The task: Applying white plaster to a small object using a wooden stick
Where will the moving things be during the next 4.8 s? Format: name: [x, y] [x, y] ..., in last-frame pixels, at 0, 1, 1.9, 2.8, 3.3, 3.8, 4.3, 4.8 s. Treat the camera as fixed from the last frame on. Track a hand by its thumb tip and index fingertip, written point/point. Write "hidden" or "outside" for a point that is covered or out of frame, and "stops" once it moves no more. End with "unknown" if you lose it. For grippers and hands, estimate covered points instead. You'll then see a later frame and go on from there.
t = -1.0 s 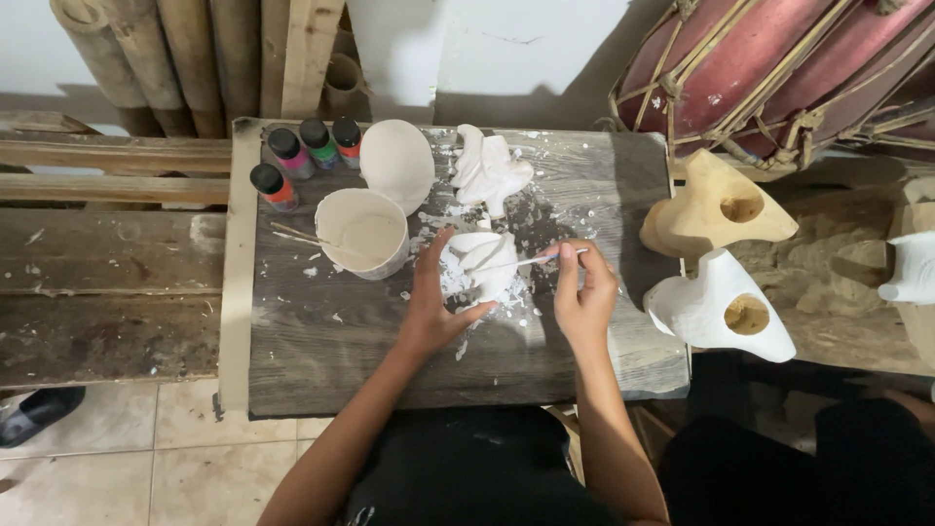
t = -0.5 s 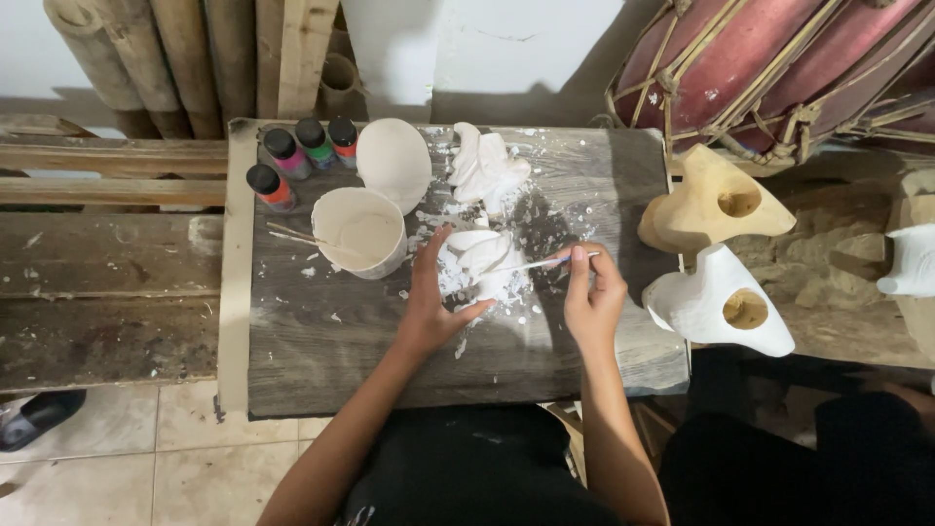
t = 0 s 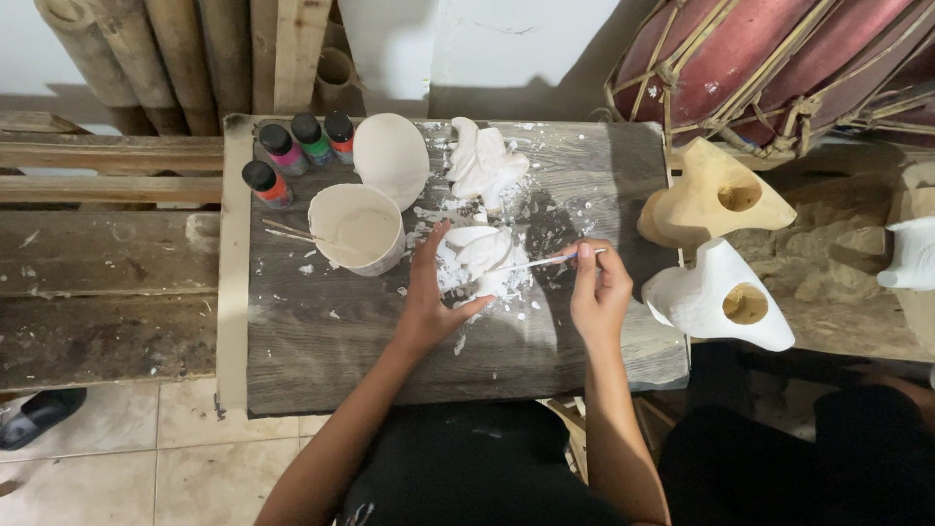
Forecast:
thin plaster-coated stick: [549, 260] [528, 234] [519, 225] [519, 219] [528, 214] [517, 216] [522, 206] [531, 208]
right hand: [588, 245]/[568, 256] [564, 215]/[542, 232] [551, 201]/[533, 218] [555, 199]/[536, 215] [566, 195]/[543, 210] [544, 199]/[526, 214] [558, 187]/[539, 205] [586, 191]/[556, 204]

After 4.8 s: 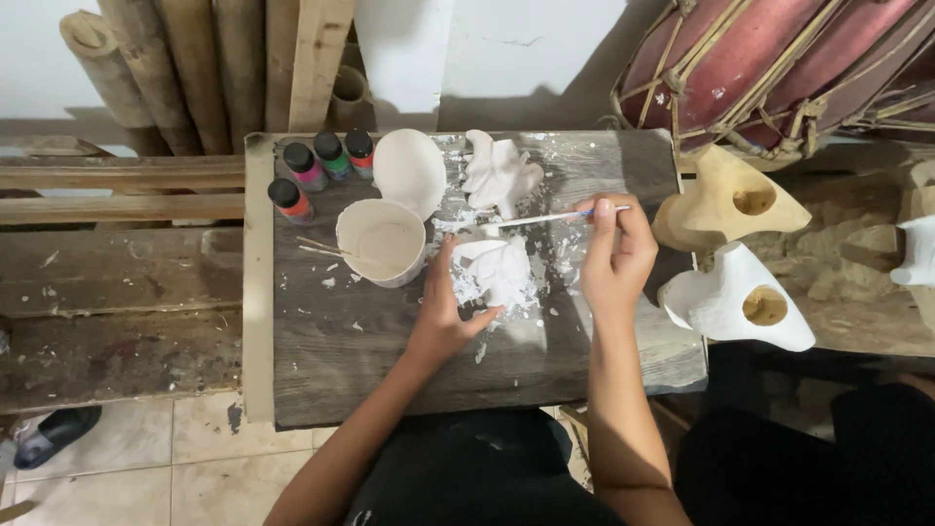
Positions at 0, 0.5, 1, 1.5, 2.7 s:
thin plaster-coated stick: [555, 216] [381, 221] [441, 217] [497, 213] [549, 212]
left hand: [503, 304]/[451, 241] [499, 312]/[447, 246] [496, 314]/[457, 272] [497, 314]/[446, 250] [497, 307]/[447, 240]
right hand: [609, 199]/[580, 212] [383, 212]/[379, 213] [373, 244]/[381, 246] [548, 179]/[523, 193] [590, 192]/[568, 207]

